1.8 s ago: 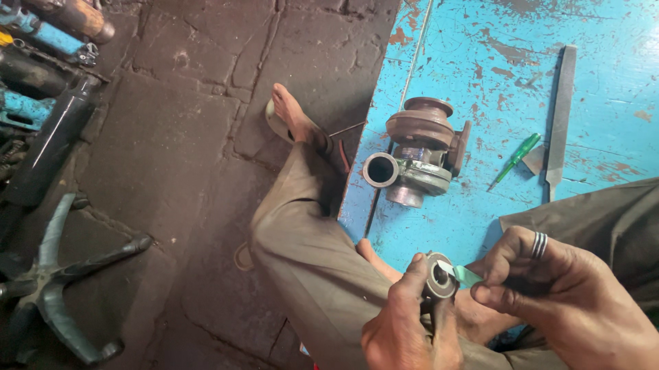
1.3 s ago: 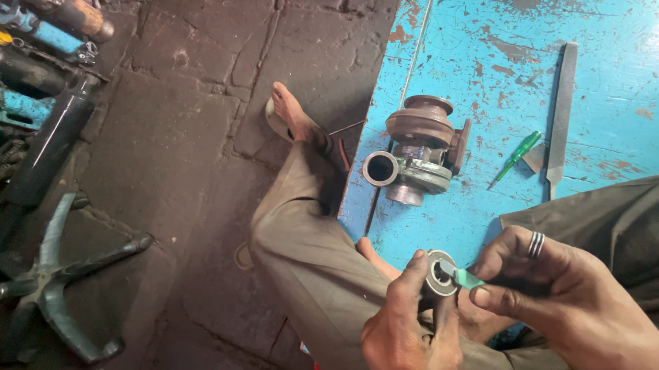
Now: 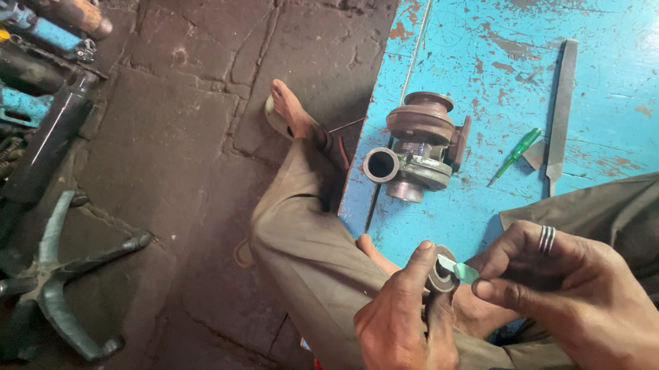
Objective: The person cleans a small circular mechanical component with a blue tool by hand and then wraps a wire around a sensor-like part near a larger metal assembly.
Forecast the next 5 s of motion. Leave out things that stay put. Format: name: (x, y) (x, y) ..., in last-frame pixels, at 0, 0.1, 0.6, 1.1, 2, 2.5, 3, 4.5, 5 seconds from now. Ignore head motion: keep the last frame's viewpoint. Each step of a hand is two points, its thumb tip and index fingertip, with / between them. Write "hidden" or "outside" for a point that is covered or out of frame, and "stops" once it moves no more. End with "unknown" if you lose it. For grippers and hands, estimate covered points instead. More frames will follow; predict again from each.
small steel ball bearing: (443, 270) (441, 271) (458, 284) (450, 281) (448, 282) (446, 276) (431, 266) (430, 256) (430, 268)
blade tool with mint-green handle: (465, 272) (464, 272) (478, 277) (488, 284) (485, 283) (471, 283) (453, 279) (465, 250) (481, 254)
left hand: (447, 280)/(425, 243) (444, 283)/(424, 242) (459, 310)/(451, 249) (466, 298)/(441, 247) (456, 288)/(438, 254) (447, 276)/(426, 259) (432, 265)/(406, 254) (445, 262)/(413, 237) (444, 283)/(415, 242)
right hand: (492, 291)/(494, 276) (488, 290)/(494, 274) (501, 293)/(512, 287) (514, 303)/(522, 287) (516, 302)/(523, 286) (495, 304)/(502, 293) (473, 298)/(480, 282) (490, 271)/(490, 274) (501, 260)/(489, 225)

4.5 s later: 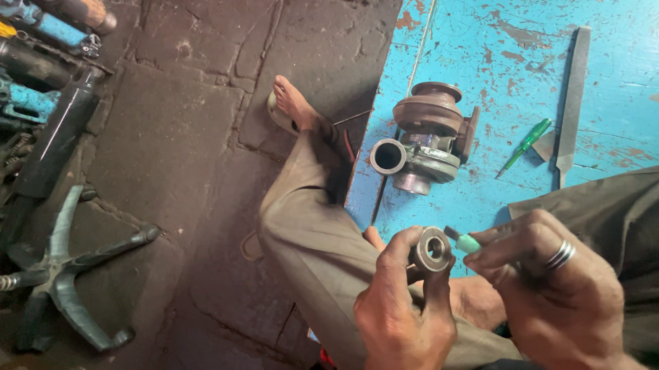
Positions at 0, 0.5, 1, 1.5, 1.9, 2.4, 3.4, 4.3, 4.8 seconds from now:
small steel ball bearing: (432, 250) (432, 262) (433, 265) (437, 289) (452, 281) (432, 286) (441, 299) (454, 309) (462, 312)
blade tool with mint-green handle: (468, 244) (484, 248) (478, 260) (482, 278) (483, 281) (484, 283) (480, 299) hidden hidden
left hand: (448, 256)/(415, 231) (447, 277)/(417, 235) (445, 277)/(426, 235) (446, 316)/(436, 257) (452, 303)/(457, 252) (438, 307)/(430, 254) (450, 323)/(443, 267) (472, 356)/(452, 269) (484, 355)/(468, 283)
right hand: (494, 265)/(493, 268) (505, 254)/(493, 219) (494, 262)/(485, 240) (509, 282)/(489, 263) (487, 315)/(475, 301) (502, 284)/(489, 267) (497, 296)/(488, 292) (480, 318)/(451, 305) (490, 316)/(484, 326)

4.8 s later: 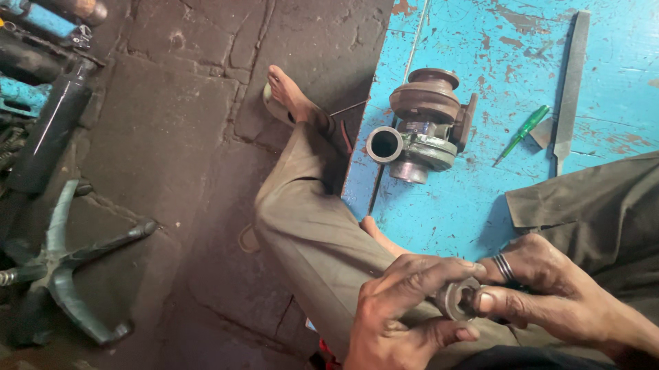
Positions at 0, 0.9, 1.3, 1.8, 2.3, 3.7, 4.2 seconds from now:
small steel ball bearing: (459, 299) (430, 297) (438, 297) (445, 298) (446, 289) (347, 241) hidden
blade tool with mint-green handle: hidden hidden hidden hidden hidden (501, 240) (499, 212)
thin dark bearing seal ring: hidden (535, 304) (481, 307) (453, 298) (454, 292) hidden hidden
left hand: (481, 341)/(464, 271) (438, 340)/(422, 260) (447, 340)/(430, 267) (455, 343)/(442, 268) (459, 324)/(447, 257) (383, 240)/(377, 227) (451, 199)/(444, 188)
right hand: (487, 303)/(481, 313) (533, 312)/(535, 311) (505, 315)/(513, 321) (468, 303)/(484, 313) (475, 292)/(485, 307) (493, 239)/(480, 244) (503, 216)/(486, 205)

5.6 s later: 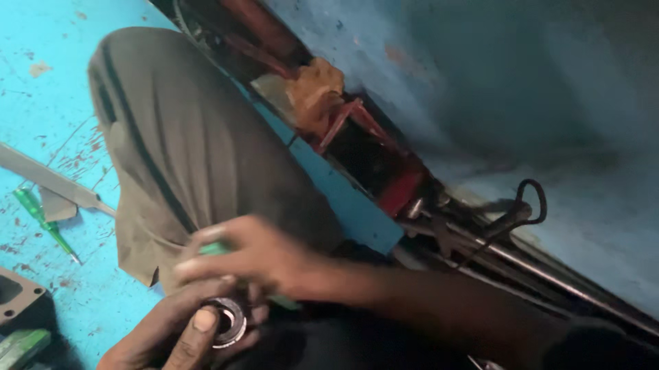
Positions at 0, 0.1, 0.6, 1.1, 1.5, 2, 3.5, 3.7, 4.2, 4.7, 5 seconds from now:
small steel ball bearing: (223, 322) (221, 326) (243, 342) (220, 346) (211, 345) (206, 345) (296, 285) (295, 268) (296, 267) (317, 269) (335, 270)
blade tool with mint-green handle: (216, 250) (298, 220) (401, 216) (343, 239) (318, 297) (334, 301) (345, 254) (347, 248) (341, 261) (363, 258) (387, 263)
left hand: (204, 311)/(224, 290) (198, 318)/(222, 297) (234, 327)/(245, 311) (208, 351)/(229, 311) (177, 348)/(216, 308) (180, 349)/(210, 305) (294, 273)/(289, 234) (298, 279)/(291, 233) (294, 279)/(290, 259) (307, 286)/(300, 265) (318, 286)/(304, 256)
right hand: (187, 276)/(184, 281) (281, 240)/(266, 245) (377, 201)/(365, 211) (322, 255)/(322, 255) (298, 315)/(261, 279) (304, 321)/(270, 287) (307, 276)/(291, 225) (312, 265)/(298, 214) (310, 267)/(302, 228) (331, 271)/(329, 232) (357, 274)/(354, 241)

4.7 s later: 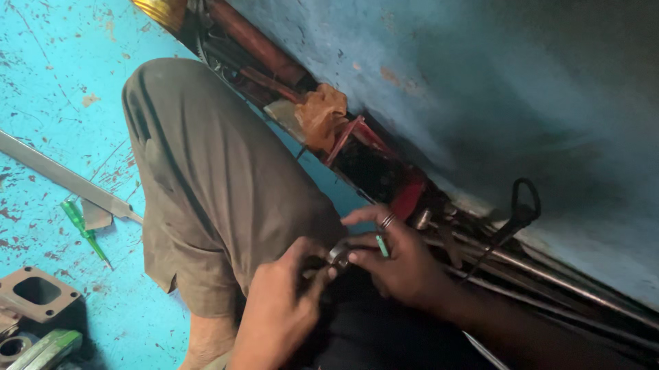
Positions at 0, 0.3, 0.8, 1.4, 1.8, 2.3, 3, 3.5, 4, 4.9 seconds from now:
small steel ball bearing: (339, 256) (356, 258) hidden hidden hidden hidden hidden hidden hidden hidden
blade tool with mint-green handle: (382, 246) (406, 252) hidden hidden hidden hidden hidden hidden hidden hidden
left hand: (330, 270)/(323, 251) (340, 271)/(327, 244) (276, 262)/(275, 272) (163, 293)/(175, 278) (108, 337)/(127, 320) (132, 340)/(146, 324) outside/(124, 349) outside/(109, 364) (100, 368)/(108, 348) outside
right hand: (353, 257)/(349, 222) (377, 262)/(374, 232) (430, 250)/(425, 234) (467, 183)/(468, 185) (453, 189)/(455, 191) (445, 164)/(446, 164) (467, 163)/(470, 160) (476, 139)/(482, 129) (464, 131)/(468, 119) (458, 147)/(465, 139)

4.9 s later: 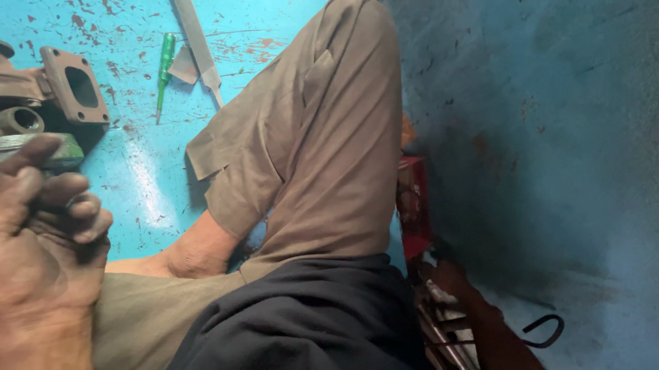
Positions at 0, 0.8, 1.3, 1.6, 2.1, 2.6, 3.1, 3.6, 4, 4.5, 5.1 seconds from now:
blade tool with mint-green handle: hidden hidden hidden hidden hidden hidden hidden hidden (317, 194) (159, 207) (153, 203)
sensor-like part with cable and beige connector: hidden hidden hidden hidden (618, 244) (658, 107) (601, 96) (533, 82) (327, 194) (76, 250) (98, 223)
left hand: (30, 177)/(49, 161) (10, 181)/(14, 162) (27, 188)/(35, 174) (34, 217)/(68, 177) (22, 222)/(54, 191) outside/(30, 200) (96, 215)/(140, 191) (73, 257)/(137, 219) outside (68, 250)/(100, 222) (92, 222)/(112, 209)
right hand: (421, 264)/(428, 264) (433, 255)/(424, 258) (447, 275)/(437, 274) (470, 287)/(458, 290) (491, 272)/(482, 272) (488, 218)/(482, 219) (476, 196)/(473, 196) (427, 151)/(426, 146) (263, 140)/(268, 133) (41, 173)/(94, 160) (121, 186)/(126, 183)

